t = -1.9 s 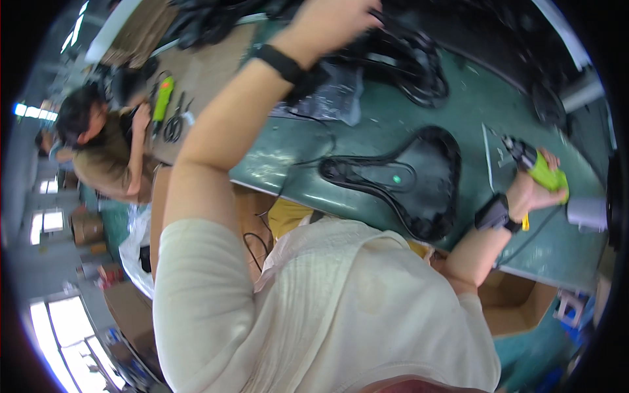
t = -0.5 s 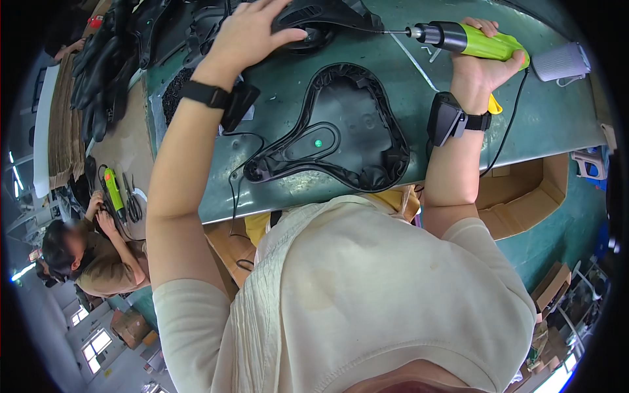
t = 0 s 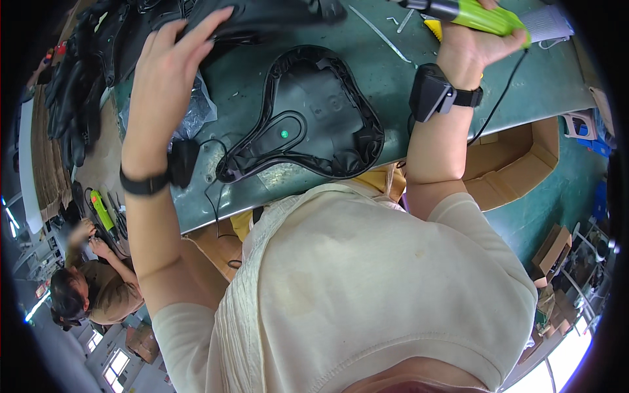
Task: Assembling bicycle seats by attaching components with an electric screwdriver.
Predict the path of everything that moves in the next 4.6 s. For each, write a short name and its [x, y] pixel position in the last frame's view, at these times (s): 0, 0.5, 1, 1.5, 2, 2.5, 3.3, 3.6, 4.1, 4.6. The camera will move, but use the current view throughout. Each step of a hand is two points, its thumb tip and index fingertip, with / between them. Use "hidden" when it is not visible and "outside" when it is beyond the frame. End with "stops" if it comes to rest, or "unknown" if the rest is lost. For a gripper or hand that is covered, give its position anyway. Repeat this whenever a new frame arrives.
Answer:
green electric screwdriver: [474, 14] [558, 69] [561, 60] [198, 128] [128, 211] [135, 234] [128, 263] [142, 157] [395, 61] [377, 90]
black plastic saddle base shell: [265, 14] [300, 124] [287, 135] [276, 145] [255, 159] stops
left hand: [206, 49]/[225, 13] [272, 158]/[294, 124] [254, 164]/[277, 133] [266, 176]/[273, 144] [270, 180]/[271, 150] [271, 186]/[270, 159] [268, 174]/[271, 152] [245, 180]/[256, 160] [158, 118]/[151, 114] [150, 112]/[153, 106]

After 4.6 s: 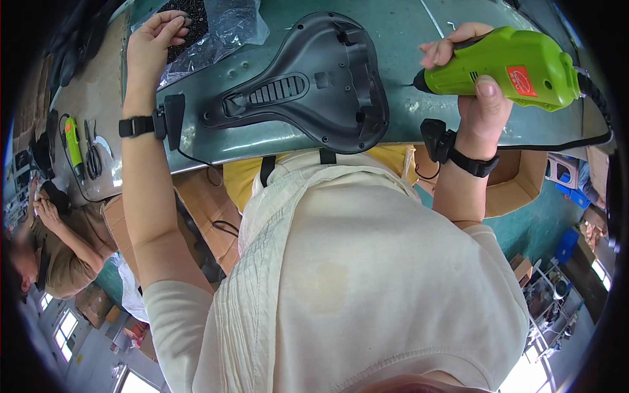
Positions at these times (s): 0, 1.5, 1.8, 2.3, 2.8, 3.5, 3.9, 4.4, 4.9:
green electric screwdriver: [491, 67] [510, 111] [509, 106] [515, 96] [485, 50] [450, 28] [462, 40] [505, 58] [501, 51]
small black screw: [187, 18] [364, 99] [363, 96] [381, 82] [355, 80] [337, 73] [344, 78] hidden hidden
left hand: [178, 22]/[183, 17] [355, 101]/[356, 82] [356, 98]/[362, 80] [355, 92]/[359, 47] [353, 97]/[357, 55] [355, 97]/[358, 57] [355, 97]/[360, 59] [338, 78]/[344, 51] [176, 41]/[168, 41]
right hand: [489, 86]/[452, 30] [594, 184]/[575, 100] [589, 210]/[579, 115] [589, 202]/[551, 65] [555, 55]/outside [509, 39]/outside [519, 61]/[419, 6] [592, 98]/outside [519, 42]/[482, 13]

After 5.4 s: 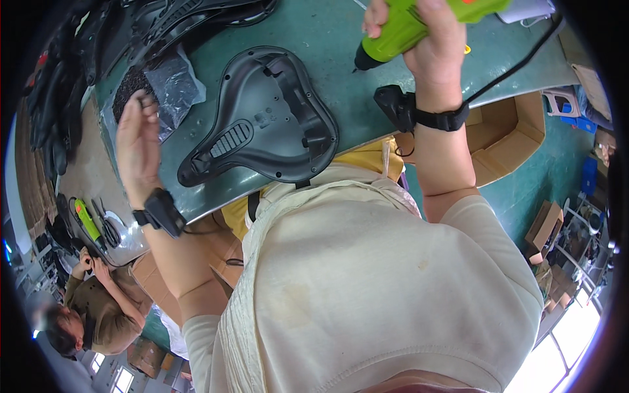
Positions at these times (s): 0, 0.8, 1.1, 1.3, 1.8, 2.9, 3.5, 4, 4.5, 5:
green electric screwdriver: [413, 20] [416, 38] [410, 29] [423, 19] [408, 11] [412, 6] [129, 52] [125, 50] outside outside
handful of small black screws: [146, 100] [262, 114] [259, 109] [256, 109] hidden [262, 103] hidden hidden [241, 101] [256, 100]
left hand: [134, 104]/[144, 93] [250, 107]/[258, 94] [247, 105]/[249, 96] [248, 106]/[247, 97] [255, 105]/[250, 99] [254, 97]/[264, 83] [279, 98]/[284, 104] [280, 101]/[286, 105] [232, 92]/[248, 96] [245, 89]/[261, 92]

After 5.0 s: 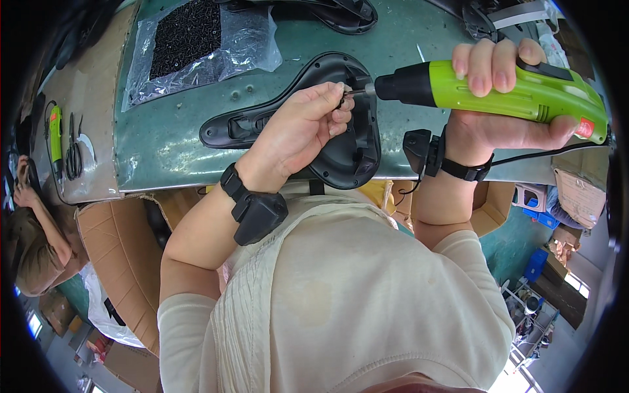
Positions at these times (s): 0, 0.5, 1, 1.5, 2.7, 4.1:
green electric screwdriver: [491, 90] [497, 70] [463, 21] outside [496, 142] [458, 36]
handful of small black screws: [343, 99] [346, 94] [357, 104] [367, 117] [352, 85] [357, 113]
left hand: [341, 84]/[350, 96] [343, 81]/[355, 84] [352, 97]/[361, 95] [367, 108]/[373, 106] [345, 78]/[350, 74] [357, 102]/[358, 99]
right hand: [576, 152]/[536, 62] [567, 159]/[520, 35] [528, 31]/outside outside [537, 239]/[536, 125] [498, 35]/outside

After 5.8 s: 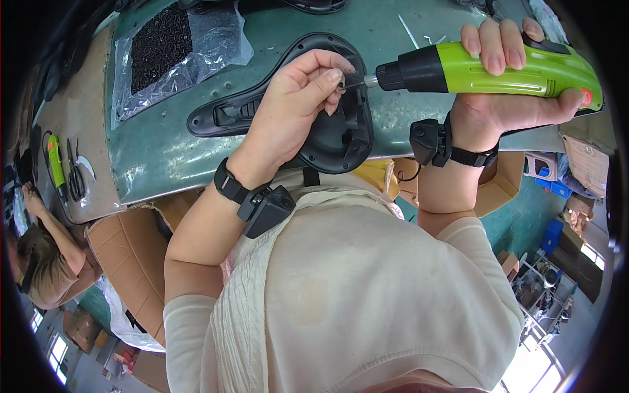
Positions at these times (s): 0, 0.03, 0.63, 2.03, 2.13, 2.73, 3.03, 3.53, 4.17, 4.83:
green electric screwdriver: [491, 69] [491, 70] [497, 128] [466, 178] [462, 178] [446, 207] [458, 170] [459, 179] [457, 206] [429, 245]
left hand: [339, 71]/[351, 69] [340, 72]/[352, 70] [347, 86]/[358, 84] [368, 107]/[349, 100] [367, 107]/[348, 101] [368, 106]/[349, 100] [368, 103]/[348, 97] [366, 101]/[347, 95] [368, 99]/[348, 96] [367, 100]/[343, 103]
right hand: [585, 118]/[536, 41] [584, 119]/[535, 43] [574, 217]/[564, 124] [507, 275]/[448, 152] [507, 277]/[447, 157] [473, 299]/[421, 190] [534, 266]/[461, 138] [530, 255]/[464, 159] [510, 259]/[464, 208] [432, 272]/[442, 254]

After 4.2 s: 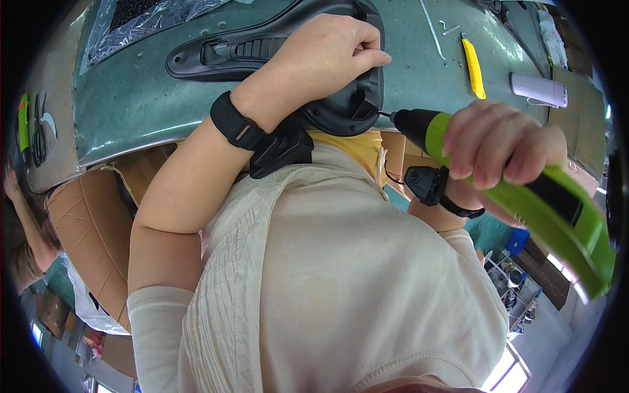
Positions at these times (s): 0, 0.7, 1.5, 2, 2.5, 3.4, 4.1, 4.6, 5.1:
green electric screwdriver: [511, 177] [478, 221] [490, 180] [519, 175] [528, 114] [527, 160] [499, 210] [486, 232] [526, 111]
handful of small black screws: hidden hidden hidden hidden [346, 34] [364, 38] hidden hidden hidden
left hand: [387, 58]/[364, 52] [386, 59]/[357, 58] [389, 65]/[365, 60] [382, 53]/[375, 48] [345, 12]/[350, 43] [370, 27]/[369, 44] [369, 45]/[363, 57] [371, 48]/[366, 52] outside/[360, 17]
right hand: [558, 239]/[523, 179] [479, 252]/[494, 231] [495, 297]/[494, 172] [577, 266]/[567, 231] [594, 226]/[598, 148] [576, 280]/[594, 178] [512, 341]/[492, 240] [507, 328]/[461, 230] [591, 238]/[604, 137]

